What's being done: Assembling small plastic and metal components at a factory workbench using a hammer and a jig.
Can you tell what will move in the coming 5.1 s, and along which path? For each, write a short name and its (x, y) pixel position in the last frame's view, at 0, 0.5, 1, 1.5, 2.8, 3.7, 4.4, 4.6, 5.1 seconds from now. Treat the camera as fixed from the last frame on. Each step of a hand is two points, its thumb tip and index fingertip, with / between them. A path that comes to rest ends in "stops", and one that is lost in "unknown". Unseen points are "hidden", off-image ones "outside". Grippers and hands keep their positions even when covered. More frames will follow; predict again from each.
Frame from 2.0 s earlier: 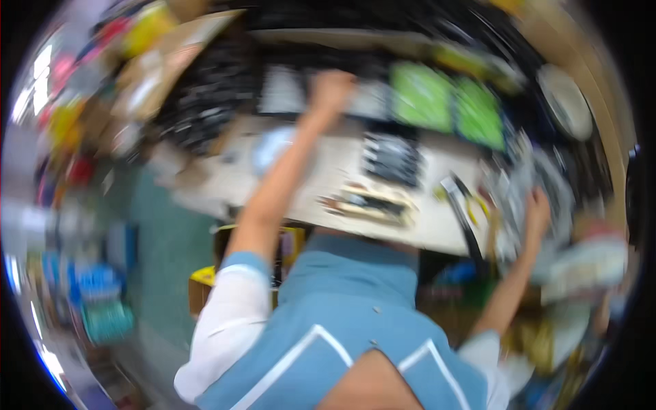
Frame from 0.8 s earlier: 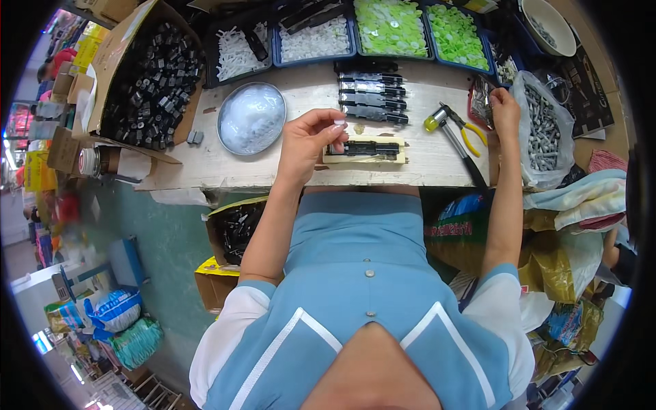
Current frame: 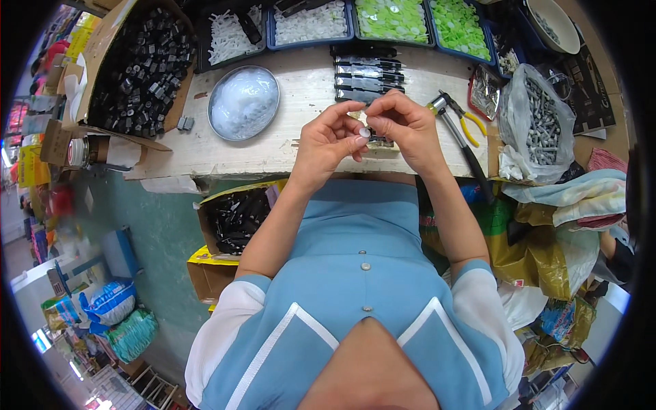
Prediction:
small round white plastic piece: (364, 132) (353, 122) hidden hidden hidden hidden hidden hidden hidden
small round white plastic piece: hidden hidden hidden hidden (374, 112) (356, 121) hidden hidden hidden
left hand: (365, 139)/(363, 106) (349, 130)/(352, 113) (337, 124)/(337, 111) (343, 133)/(341, 123) (372, 113)/(376, 103) (347, 121)/(353, 119) (346, 143)/(346, 124) (350, 142)/(351, 125) (410, 81)/(410, 69)
right hand: (371, 121)/(370, 115) (368, 125)/(367, 116) (360, 129)/(362, 126) (359, 131)/(356, 126) (393, 96)/(395, 101) (361, 120)/(362, 117) (365, 139)/(362, 135) (373, 136)/(367, 130) (483, 103)/(481, 98)

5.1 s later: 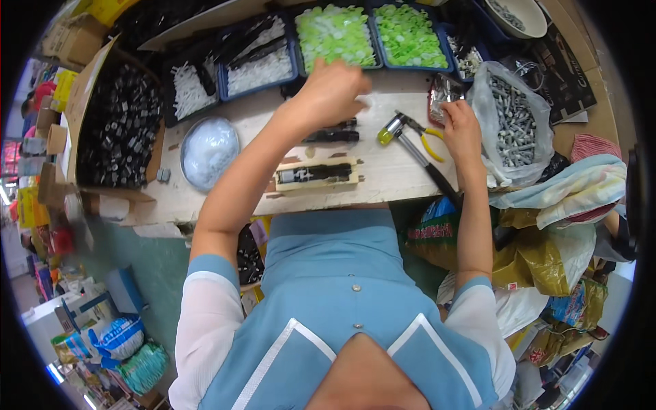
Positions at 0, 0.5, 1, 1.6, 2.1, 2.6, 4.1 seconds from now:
small green plastic piece: hidden hidden (371, 91) (332, 163) (321, 167) (310, 155) hidden
left hand: (360, 108)/(359, 96) (401, 52)/(399, 45) (376, 97)/(377, 89) (320, 174)/(326, 161) (306, 173)/(312, 165) (292, 160)/(297, 161) (312, 179)/(309, 176)
right hand: (444, 113)/(442, 108) (448, 107)/(447, 102) (438, 102)/(439, 105) (328, 153)/(335, 155) (309, 163)/(314, 160) (312, 169)/(310, 162) (331, 172)/(327, 171)

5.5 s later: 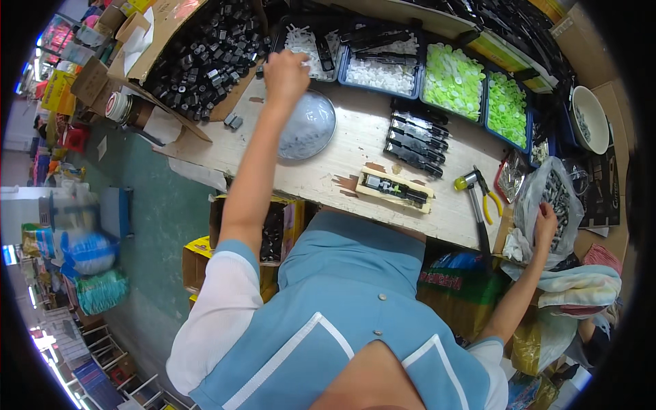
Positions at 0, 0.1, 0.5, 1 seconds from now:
left hand: (310, 73)/(312, 63) (304, 67)/(304, 57) (304, 59)/(302, 52) (306, 48)/(302, 48)

